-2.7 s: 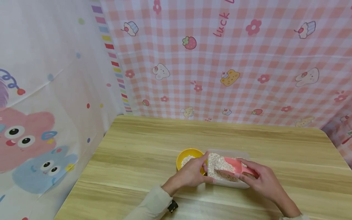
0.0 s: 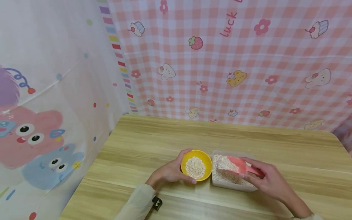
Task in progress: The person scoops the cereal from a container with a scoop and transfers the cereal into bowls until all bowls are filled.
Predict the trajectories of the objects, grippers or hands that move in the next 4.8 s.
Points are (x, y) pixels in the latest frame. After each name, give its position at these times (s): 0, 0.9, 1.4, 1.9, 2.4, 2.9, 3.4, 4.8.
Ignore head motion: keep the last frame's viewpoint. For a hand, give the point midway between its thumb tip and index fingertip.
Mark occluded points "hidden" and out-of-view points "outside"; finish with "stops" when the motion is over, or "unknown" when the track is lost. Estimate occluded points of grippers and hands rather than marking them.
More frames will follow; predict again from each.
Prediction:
pink plastic scoop: (237, 166) (224, 157) (219, 158) (220, 158) (219, 159) (213, 162) (207, 162) (248, 164)
right hand: (237, 165) (223, 156) (218, 156) (219, 156) (217, 157) (210, 161) (207, 160) (245, 164)

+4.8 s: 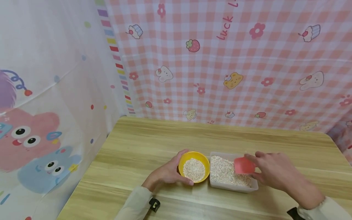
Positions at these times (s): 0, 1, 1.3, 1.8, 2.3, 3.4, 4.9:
pink plastic scoop: (245, 165) (240, 166) (239, 166) (238, 169) (237, 172) (234, 174) (234, 171)
left hand: (189, 162) (209, 163) (212, 165) stops
right hand: (242, 165) (237, 164) (236, 164) (235, 166) (234, 169) (228, 172) (233, 168)

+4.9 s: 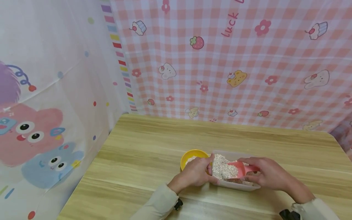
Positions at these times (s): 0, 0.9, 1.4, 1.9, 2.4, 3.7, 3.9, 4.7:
left hand: (215, 164) (215, 164) (215, 164) (215, 164) (213, 162) (187, 153) (187, 154) (193, 160)

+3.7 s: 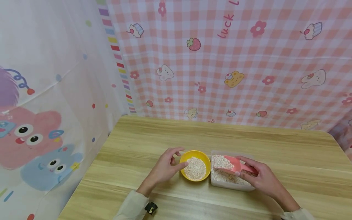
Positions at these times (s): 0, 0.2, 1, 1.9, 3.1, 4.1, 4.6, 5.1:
pink plastic scoop: (233, 165) (233, 165) (233, 164) (234, 161) (227, 152) (212, 151) (208, 152) (206, 154)
left hand: (185, 154) (185, 155) (192, 161) stops
right hand: (232, 163) (232, 163) (232, 162) (234, 160) (228, 152) (213, 150) (209, 150) (205, 152)

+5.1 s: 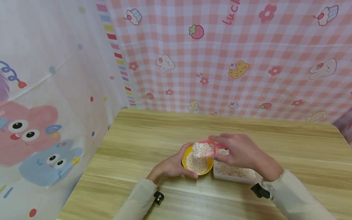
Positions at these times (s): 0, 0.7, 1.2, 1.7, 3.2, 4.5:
pink plastic scoop: (208, 149) (206, 149) (205, 150) (205, 152) (235, 155) (246, 168)
right hand: (208, 147) (205, 148) (204, 148) (205, 150) (234, 155) (242, 167)

